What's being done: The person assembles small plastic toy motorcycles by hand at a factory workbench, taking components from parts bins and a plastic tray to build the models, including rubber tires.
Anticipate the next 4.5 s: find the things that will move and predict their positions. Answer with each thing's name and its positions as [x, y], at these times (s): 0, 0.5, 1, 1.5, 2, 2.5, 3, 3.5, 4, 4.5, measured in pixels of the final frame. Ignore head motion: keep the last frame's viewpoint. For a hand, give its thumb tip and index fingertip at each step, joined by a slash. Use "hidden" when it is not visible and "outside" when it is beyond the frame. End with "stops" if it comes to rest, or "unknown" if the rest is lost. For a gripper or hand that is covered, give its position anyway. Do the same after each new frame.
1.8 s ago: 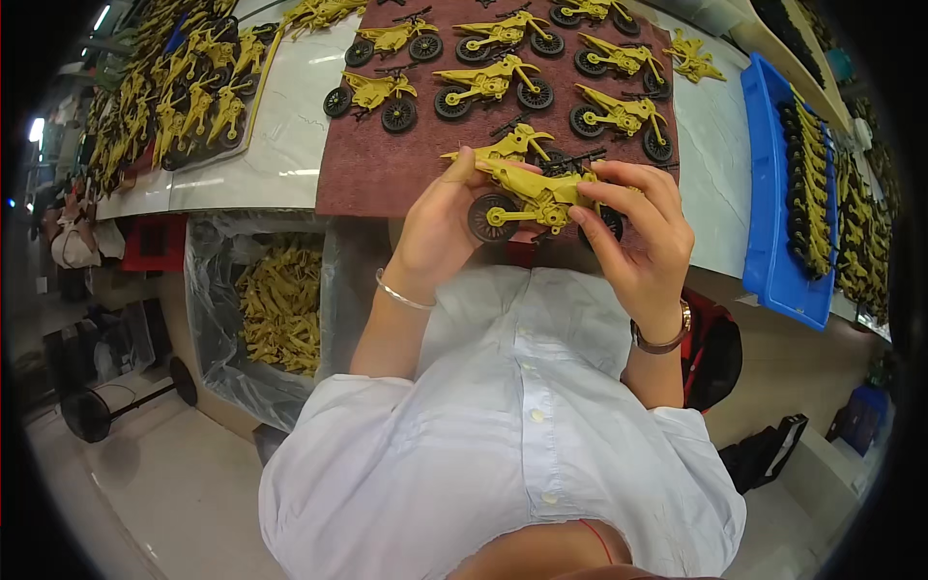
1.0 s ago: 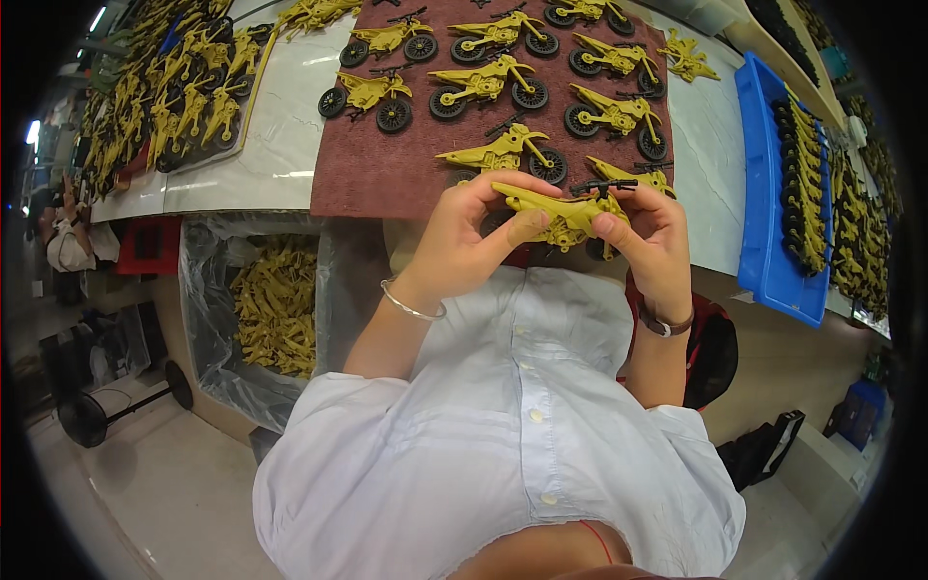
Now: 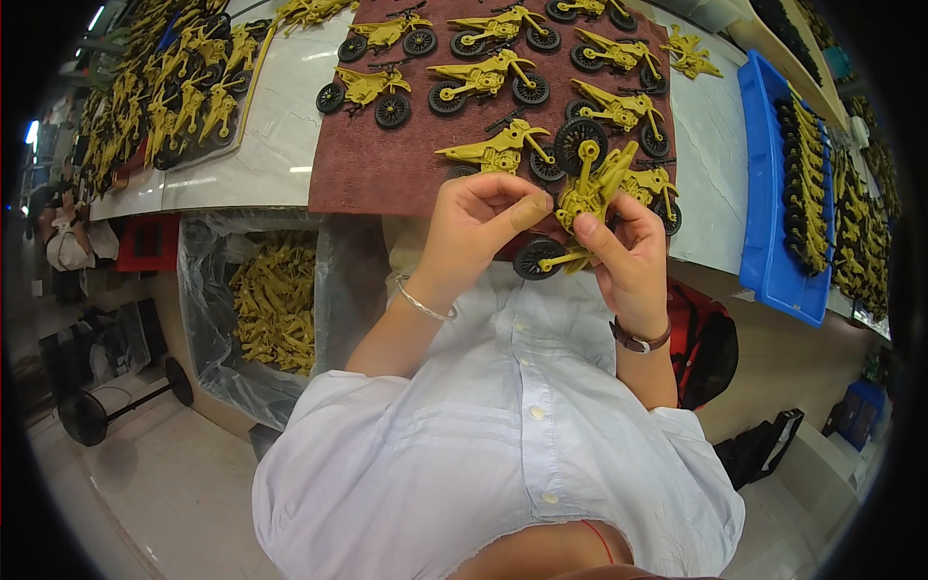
yellow toy motorcycle: [586, 200] [597, 204] [597, 195] [561, 217] [565, 232] [565, 220] [551, 202] [558, 219] [560, 217] [547, 211]
left hand: [538, 206]/[544, 198] [549, 228]/[547, 207] [554, 236]/[546, 180] [577, 251]/[580, 199] [584, 265]/[585, 211] [536, 236]/[527, 171] [558, 242]/[553, 181] [558, 259]/[556, 193] [567, 252]/[559, 190] [552, 239]/[541, 170]
right hand: [575, 224]/[565, 194] [571, 237]/[577, 193] [561, 226]/[567, 193] [582, 243]/[601, 191] [592, 246]/[603, 208] [593, 229]/[604, 190] [570, 238]/[611, 151] [583, 243]/[608, 193] [596, 223]/[616, 179] [561, 261]/[603, 166]

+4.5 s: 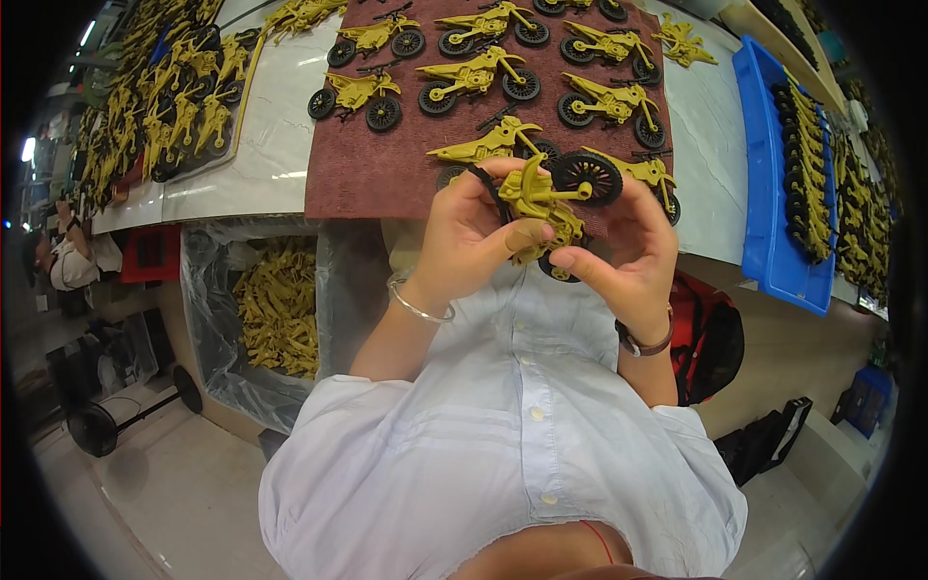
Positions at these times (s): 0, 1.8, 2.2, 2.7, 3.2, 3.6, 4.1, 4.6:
yellow toy motorcycle: [545, 206] [343, 163] stops
yellow toy motorcycle: [355, 94] [360, 94] [357, 60] [449, 94] [512, 165] [521, 178] [563, 199] [561, 194]
yellow plastic motorcycle body half: hidden [685, 66] [691, 67] [535, 81] [514, 142] [522, 163] [558, 197] [560, 189]
left hand: [547, 235]/[533, 165] [323, 77]/[328, 69] [315, 53]/[329, 50] [373, 87]/[412, 75] [436, 137]/[487, 125] [442, 141]/[500, 133] [531, 199]/[537, 164] [535, 185]/[544, 157]
right hand: [557, 257]/[596, 159] [682, 75]/[684, 66] [695, 73]/[711, 77] [586, 106]/[590, 75] [569, 167]/[560, 138] [573, 186]/[564, 160] [597, 201]/[639, 150] [591, 204]/[595, 171]

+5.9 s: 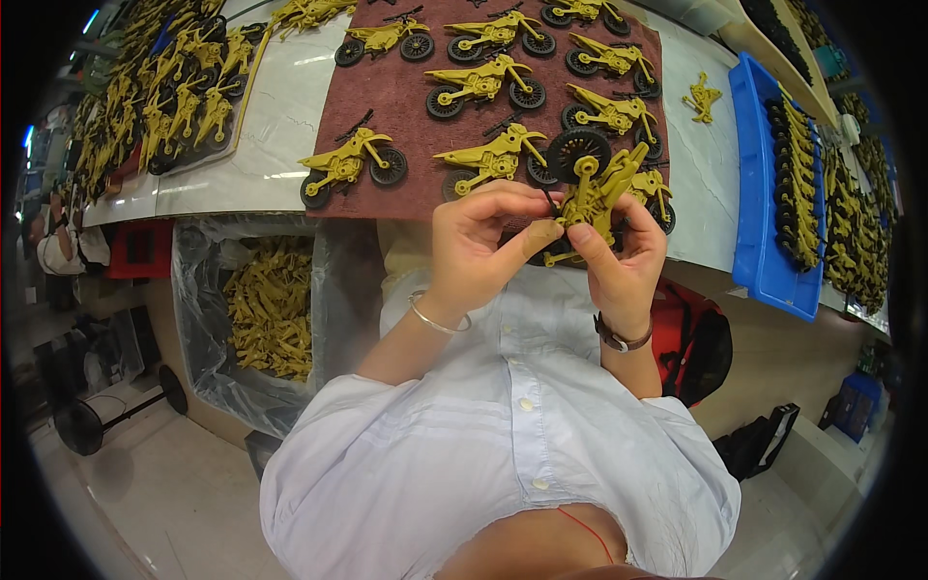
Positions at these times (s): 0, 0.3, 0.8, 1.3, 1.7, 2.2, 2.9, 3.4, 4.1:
yellow toy motorcycle: [592, 199] [582, 200] [579, 198] [567, 199] [575, 192] [550, 206] [567, 211] [568, 216] [568, 222]
yellow plastic motorcycle body half: [603, 194] [593, 192] [587, 192] [574, 193] [580, 187] [552, 205] [557, 216] [548, 222] [547, 229]
left hand: [550, 235]/[549, 208] [541, 225]/[544, 212] [544, 226]/[541, 214] [529, 212]/[526, 214] [520, 218]/[521, 208] [555, 224]/[555, 160] [523, 221]/[516, 159] [559, 256]/[564, 200] [555, 263]/[555, 204]
right hand: [572, 232]/[583, 191] [570, 228]/[578, 191] [565, 225]/[573, 195] [549, 228]/[557, 199] [557, 221]/[568, 187] [536, 242]/[549, 209] [588, 233]/[605, 187] [573, 236]/[598, 182] [586, 244]/[604, 181]

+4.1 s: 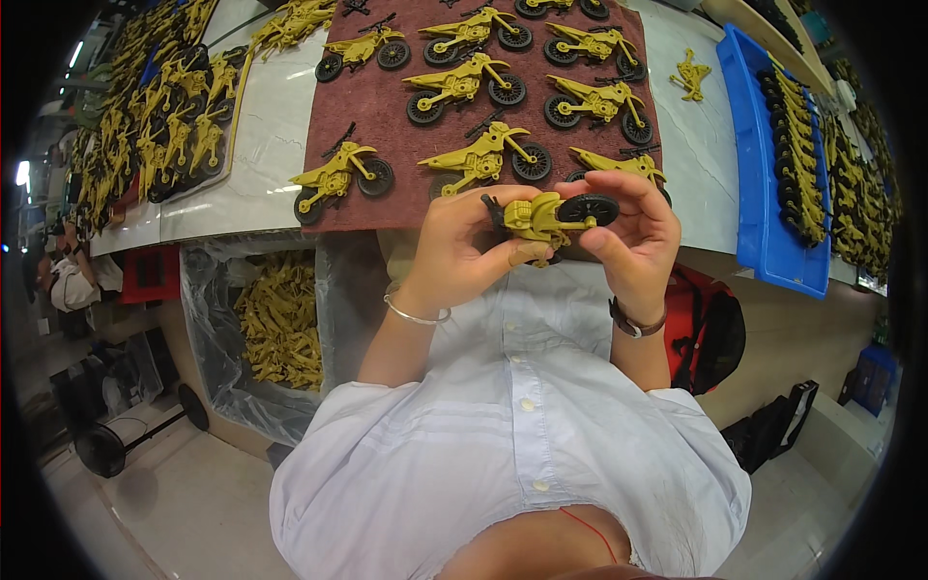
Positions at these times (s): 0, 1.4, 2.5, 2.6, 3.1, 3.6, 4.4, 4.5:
yellow toy motorcycle: [545, 219] [452, 200] [358, 98] stops
yellow toy motorcycle: [361, 51] [361, 51] [361, 51] [361, 51] [358, 36] [464, 84] [567, 198] [567, 199]
yellow plastic motorcycle body half: [538, 225] [451, 200] [355, 96] stops
yellow plastic motorcycle body half: [690, 75] [690, 100] [696, 146] [697, 148] [696, 140] [694, 128] [568, 186] [567, 187]
left hand: [546, 259]/[541, 199] [446, 219]/[444, 160] [322, 60]/[317, 53] [328, 52]/[323, 49] [317, 28]/[329, 28] [384, 68]/[414, 62] [498, 155]/[538, 151] [508, 159]/[542, 154]
right hand: [574, 238]/[588, 171] [688, 104]/[702, 109] [707, 166]/[719, 160] [706, 167]/[718, 163] unknown

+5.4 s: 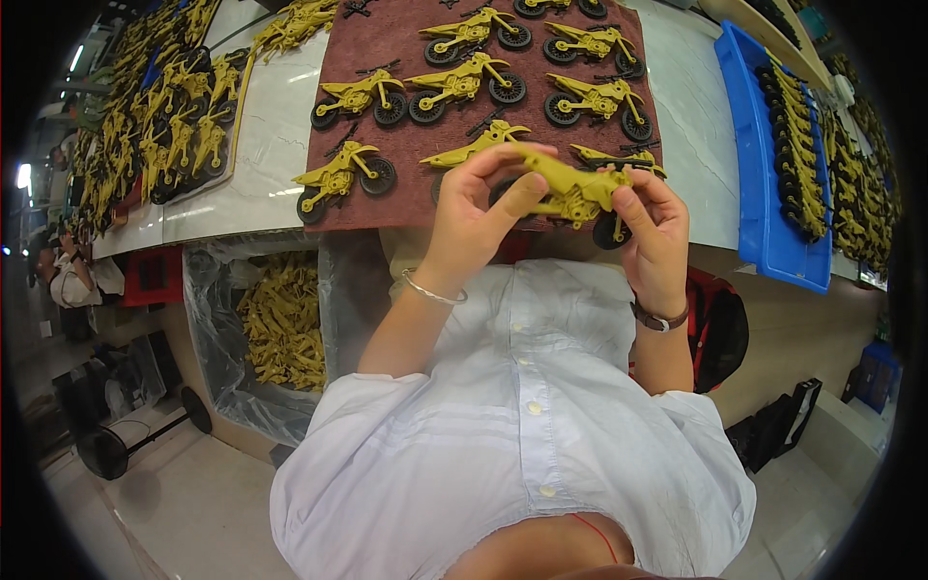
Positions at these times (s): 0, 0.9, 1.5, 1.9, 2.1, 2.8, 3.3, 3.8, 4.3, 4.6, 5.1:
yellow toy motorcycle: [574, 196] [586, 200] [590, 205] [592, 206] [562, 218] [559, 225] [564, 222] [561, 228] [557, 219] [530, 198] [495, 165]
yellow toy motorcycle: [619, 162] [619, 162] [619, 162] [619, 162] [619, 162] [619, 162] [619, 162] [619, 162] [619, 162] [622, 171] [629, 136]
yellow plastic motorcycle body half: [574, 187] [597, 192] [602, 197] [602, 199] [575, 214] [552, 226] [556, 224] [554, 232] [552, 223] [523, 202] [494, 166]
left hand: [549, 189]/[549, 159] [550, 220]/[550, 204] [552, 233]/[549, 213] [567, 239]/[554, 162] [563, 235]/[574, 187] [542, 242]/[545, 183] [548, 250]/[553, 204] [554, 265]/[556, 213] [548, 249]/[549, 195] [514, 226]/[509, 192] [506, 198]/[489, 118]
right hand: [617, 198]/[613, 170] [576, 221]/[573, 196] [574, 226]/[576, 196] [563, 241]/[570, 212] [553, 249]/[569, 225] [578, 237]/[591, 193] [568, 242]/[602, 170] [575, 243]/[604, 191] [601, 244]/[614, 179] [645, 193]/[664, 162] [644, 158]/[654, 129]

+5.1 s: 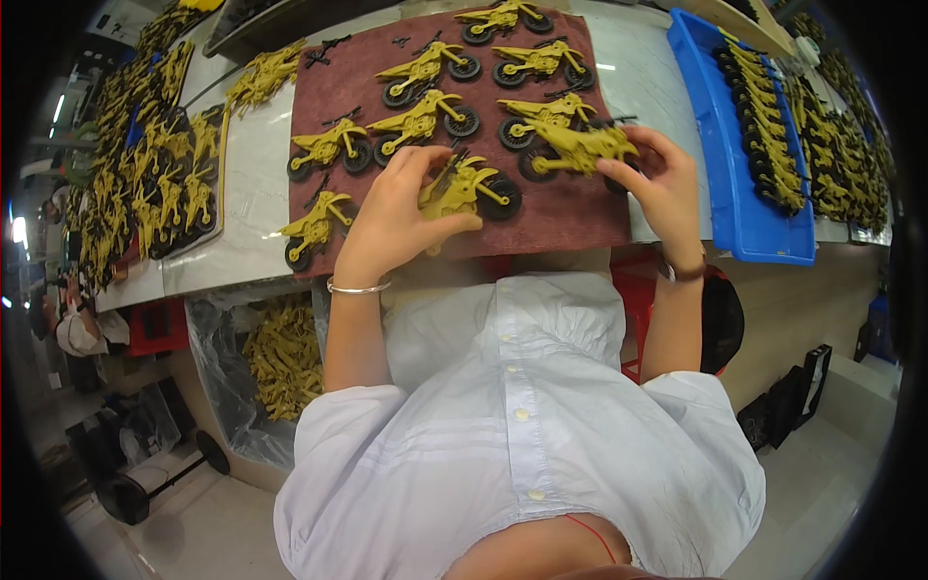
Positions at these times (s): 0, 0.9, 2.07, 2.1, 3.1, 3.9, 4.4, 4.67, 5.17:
yellow toy motorcycle: [461, 196] [474, 205] [524, 189] [523, 187] [450, 172] [445, 162] [701, 33] [714, 57] [717, 62]
yellow toy motorcycle: [439, 181] [467, 175] [520, 159] [517, 159] [446, 149] [447, 129] [707, 13] [725, 44] [728, 48]
yellow toy motorcycle: [420, 122] [420, 122] [420, 122] [420, 122] [425, 117] [427, 119] outside [714, 25] [719, 31]
yellow toy motorcycle: [583, 149] [758, 182] [784, 242] [784, 241] [788, 232] stops
yellow toy motorcycle: [551, 116] [771, 156] [784, 216] stops
yellow toy motorcycle: [541, 62] [541, 62] [541, 62] [541, 62] [533, 72] [784, 154] [785, 216] [783, 256] [782, 245]
yellow plastic motorcycle body half: [458, 199] [471, 207] [521, 191] [520, 189] [446, 175] [441, 165] [698, 33] [713, 57] [716, 62]
left hand: [473, 227]/[448, 153] [484, 229]/[456, 165] [523, 212]/[504, 153] [521, 210]/[502, 151] [438, 199]/[428, 128] [440, 197]/[421, 99] [697, 57]/outside [707, 72]/[704, 10] [716, 85]/[716, 6]
right hand: [601, 167]/[610, 136] [759, 205]/[795, 153] [798, 244]/[805, 214] [797, 243]/[804, 214] [541, 71]/[557, 36] [785, 170]/[808, 147] [777, 231]/[801, 223] [774, 267]/[799, 264] [772, 259]/[796, 253]

